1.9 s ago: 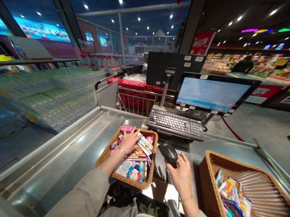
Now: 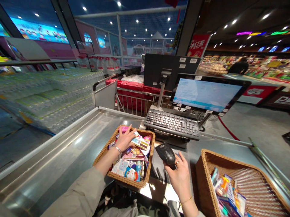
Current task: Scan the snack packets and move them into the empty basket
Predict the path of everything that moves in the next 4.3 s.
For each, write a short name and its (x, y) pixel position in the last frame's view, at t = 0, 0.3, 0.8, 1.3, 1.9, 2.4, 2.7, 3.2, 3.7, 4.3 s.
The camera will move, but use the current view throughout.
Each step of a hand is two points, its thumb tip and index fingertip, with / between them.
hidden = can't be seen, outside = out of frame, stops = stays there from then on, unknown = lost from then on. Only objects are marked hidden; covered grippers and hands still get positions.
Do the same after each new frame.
black handheld barcode scanner: (166, 154) (165, 155) (164, 157) (165, 158) (172, 158) (187, 161) (195, 165) (213, 172) (232, 182) (262, 204)
flat white and brown snack packet: (141, 142) (141, 140) (147, 140) (150, 141) (155, 141) (166, 143) (172, 144) (182, 149) (192, 154) (209, 166)
left hand: (135, 144)/(136, 138) (134, 140)/(137, 135) (140, 141)/(143, 135) (143, 141)/(146, 135) (148, 141)/(150, 134) (159, 141)/(161, 135) (165, 142)/(168, 136) (176, 145)/(179, 139) (187, 149)/(190, 144) (204, 159)/(209, 153)
right hand: (167, 164)/(166, 158) (167, 165)/(166, 158) (170, 168)/(167, 160) (171, 169)/(167, 160) (177, 170)/(174, 162) (189, 174)/(188, 166) (198, 178)/(197, 170) (212, 183)/(214, 175) (228, 193)/(233, 184) (255, 212)/(261, 209)

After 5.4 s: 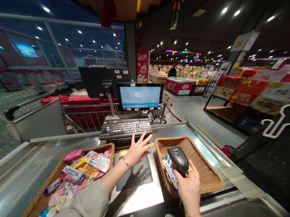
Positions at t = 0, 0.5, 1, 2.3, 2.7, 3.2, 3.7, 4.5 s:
black handheld barcode scanner: (178, 159) (151, 156) (130, 160) (112, 166) (114, 166) (117, 166) stops
long white and blue candy stick pack: (73, 174) (73, 174) (73, 174) hidden hidden (63, 154) (78, 163) (96, 175)
left hand: (149, 152)/(154, 145) (122, 157)/(127, 149) (97, 170)/(101, 161) (81, 185)/(80, 171) (82, 178)/(85, 171) (65, 165)/(73, 160) (74, 171)/(80, 169) (85, 182)/(84, 172)
right hand: (175, 168)/(179, 162) (149, 165)/(152, 157) (129, 170)/(132, 164) (113, 175)/(114, 170) (114, 175)/(115, 169) (117, 175)/(118, 171) (119, 174)/(121, 170) (119, 177)/(119, 173)

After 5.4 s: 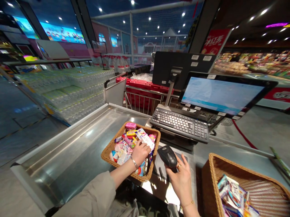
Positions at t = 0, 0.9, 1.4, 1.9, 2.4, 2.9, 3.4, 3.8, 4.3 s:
black handheld barcode scanner: (168, 157) (168, 157) (170, 157) (175, 157) (180, 160) (184, 163) (184, 163) (189, 163) (203, 168)
long white and blue candy stick pack: hidden hidden (146, 143) (154, 137) (163, 138) (168, 139) (167, 139) (171, 138) (180, 141)
left hand: (149, 150)/(150, 151) (144, 149)/(144, 141) (141, 146)/(142, 143) (146, 142)/(147, 138) (154, 141)/(156, 137) (158, 141)/(160, 138) (158, 141)/(160, 138) (161, 140)/(163, 138) (171, 142)/(173, 139)
right hand: (168, 166)/(168, 161) (168, 166)/(168, 162) (171, 167)/(171, 162) (176, 168)/(176, 162) (181, 171)/(180, 165) (186, 175)/(185, 166) (186, 175)/(185, 165) (190, 174)/(190, 166) (202, 179)/(204, 172)

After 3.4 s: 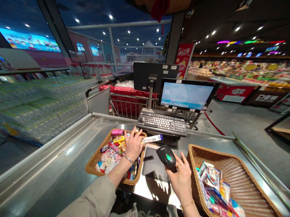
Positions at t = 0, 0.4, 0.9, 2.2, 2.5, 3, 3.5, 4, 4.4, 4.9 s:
black handheld barcode scanner: (166, 157) (170, 156) (181, 158) (232, 178) (250, 190) (254, 192) (202, 163) (172, 156) (157, 156) (151, 156)
long white and blue candy stick pack: (153, 139) (156, 138) (164, 139) (191, 149) (198, 156) (211, 177) stops
left hand: (143, 142)/(145, 139) (146, 141)/(147, 138) (155, 140)/(156, 138) (183, 144)/(187, 143) (191, 146)/(197, 146) (191, 147)/(199, 141) (161, 142)/(165, 136) (135, 145)/(138, 138) (120, 149)/(123, 142) (113, 152)/(117, 144)
right hand: (169, 167)/(168, 158) (172, 165)/(171, 158) (181, 167)/(182, 161) (229, 186)/(232, 182) (245, 197)/(248, 195) (245, 197)/(249, 199) (198, 171)/(201, 168) (170, 165)/(172, 161) (157, 165)/(158, 160) (151, 164)/(153, 160)

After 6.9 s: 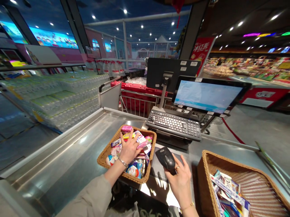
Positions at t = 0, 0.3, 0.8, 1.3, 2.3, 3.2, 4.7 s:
black handheld barcode scanner: (165, 159) (164, 160) (163, 160) (163, 160) (163, 160) (175, 162) (219, 175)
pink candy stick pack with green end: (144, 144) (145, 144) (145, 144) (145, 143) (145, 143) (154, 143) (176, 147)
left hand: (142, 148)/(139, 147) (144, 148)/(141, 148) (144, 147)/(141, 147) (144, 147)/(140, 148) (145, 146)/(141, 147) (153, 146)/(150, 147) (177, 149)/(178, 146)
right hand: (168, 169)/(167, 164) (167, 170)/(166, 165) (166, 170)/(165, 164) (166, 170)/(165, 165) (166, 170)/(165, 165) (179, 172)/(177, 163) (216, 186)/(219, 178)

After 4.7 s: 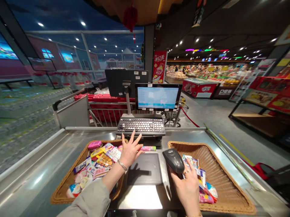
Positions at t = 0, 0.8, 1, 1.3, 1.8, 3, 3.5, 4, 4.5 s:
black handheld barcode scanner: (174, 160) (197, 167) (203, 169) (211, 172) (211, 171) (151, 156) (135, 159) (130, 161) (131, 159)
pink candy stick pack with green end: (147, 148) (165, 154) (170, 156) (178, 161) (184, 167) stops
left hand: (143, 151)/(143, 147) (163, 151)/(163, 147) (168, 152)/(168, 148) (177, 154)/(178, 151) (173, 152)/(178, 147) (125, 157)/(127, 150) (105, 164)/(107, 156) (99, 166)/(102, 157) (97, 165)/(101, 155)
right hand: (172, 171)/(175, 163) (194, 175)/(197, 170) (200, 177)/(204, 173) (207, 179)/(210, 177) (207, 176)/(212, 177) (149, 165)/(152, 161) (134, 169)/(136, 164) (130, 169)/(131, 165) (130, 168)/(132, 163)

